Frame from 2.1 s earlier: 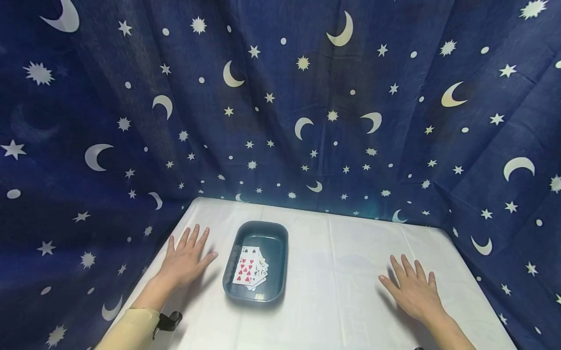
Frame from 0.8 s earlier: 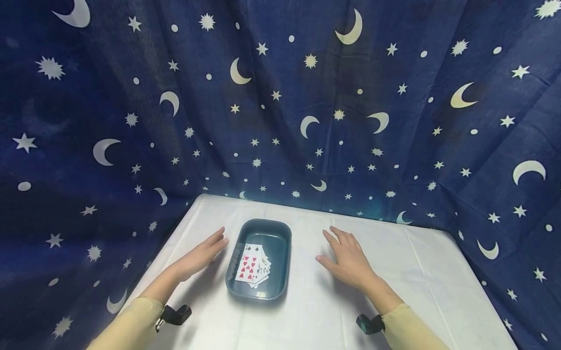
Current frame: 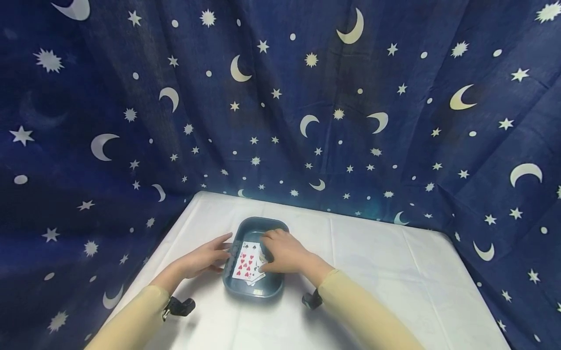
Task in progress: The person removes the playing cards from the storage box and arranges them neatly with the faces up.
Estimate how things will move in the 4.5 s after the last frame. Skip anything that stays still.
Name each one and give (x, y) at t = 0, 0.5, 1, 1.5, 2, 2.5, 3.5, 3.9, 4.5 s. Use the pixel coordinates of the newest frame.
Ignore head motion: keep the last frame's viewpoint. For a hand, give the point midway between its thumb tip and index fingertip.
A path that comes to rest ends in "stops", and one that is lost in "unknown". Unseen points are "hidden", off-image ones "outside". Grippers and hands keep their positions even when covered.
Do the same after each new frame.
nine of hearts playing card: (245, 265) (246, 266) (245, 265) (245, 265) (245, 264) (246, 262) (316, 231) (326, 245) (324, 248)
right hand: (261, 255) (251, 267) (250, 268) (251, 267) (251, 267) (252, 264) (324, 234) (333, 248) (331, 251)

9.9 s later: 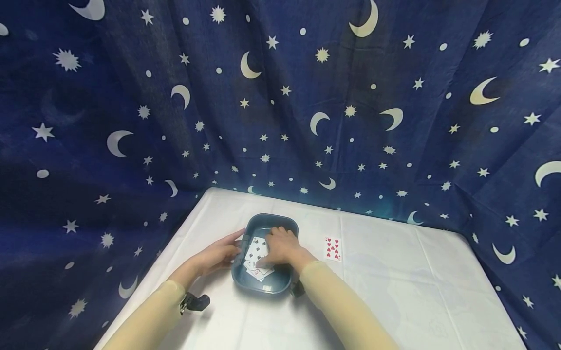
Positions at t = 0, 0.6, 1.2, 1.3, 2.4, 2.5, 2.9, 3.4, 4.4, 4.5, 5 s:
five of spades playing card: (259, 250) (258, 249) (257, 250) (256, 251) (261, 240) (266, 236) (298, 223) (331, 229) (355, 251) stops
right hand: (263, 253) (263, 253) (262, 254) (262, 255) (268, 243) (273, 239) (305, 226) (340, 232) (364, 254) stops

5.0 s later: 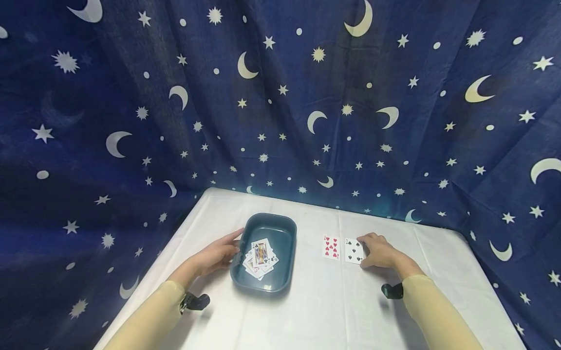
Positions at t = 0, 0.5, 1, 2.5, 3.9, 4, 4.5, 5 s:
right hand: (363, 255) (362, 255) (362, 255) (362, 255) (270, 246) (269, 248) (265, 252) (265, 255)

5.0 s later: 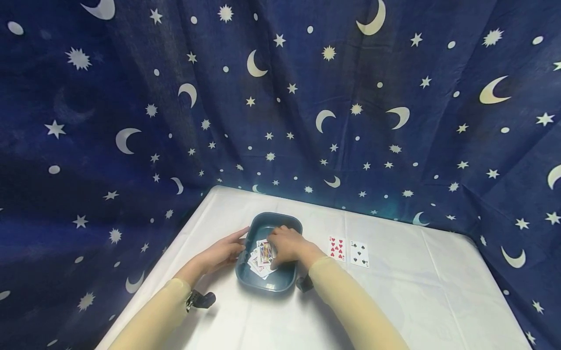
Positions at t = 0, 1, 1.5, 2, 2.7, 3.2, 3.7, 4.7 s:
black king playing card: (266, 253) (266, 249) (287, 234) (332, 229) (381, 246) (381, 255) stops
right hand: (270, 255) (270, 252) (292, 235) (338, 233) (387, 250) (389, 260) stops

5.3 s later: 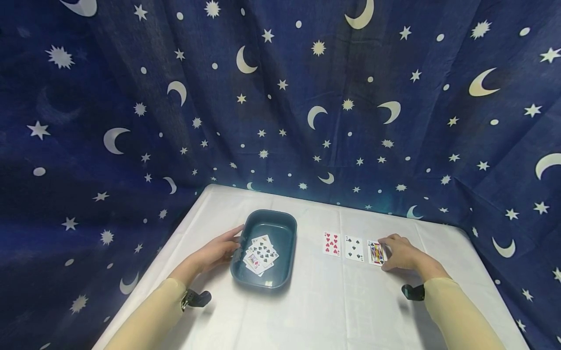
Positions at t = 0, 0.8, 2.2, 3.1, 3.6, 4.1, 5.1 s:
ten of spades playing card: (266, 252) (266, 252) (266, 252) (260, 255) (260, 255) (260, 254) (275, 234)
right hand: (384, 257) (384, 257) (272, 245) (264, 255) (263, 254) (263, 255) (280, 234)

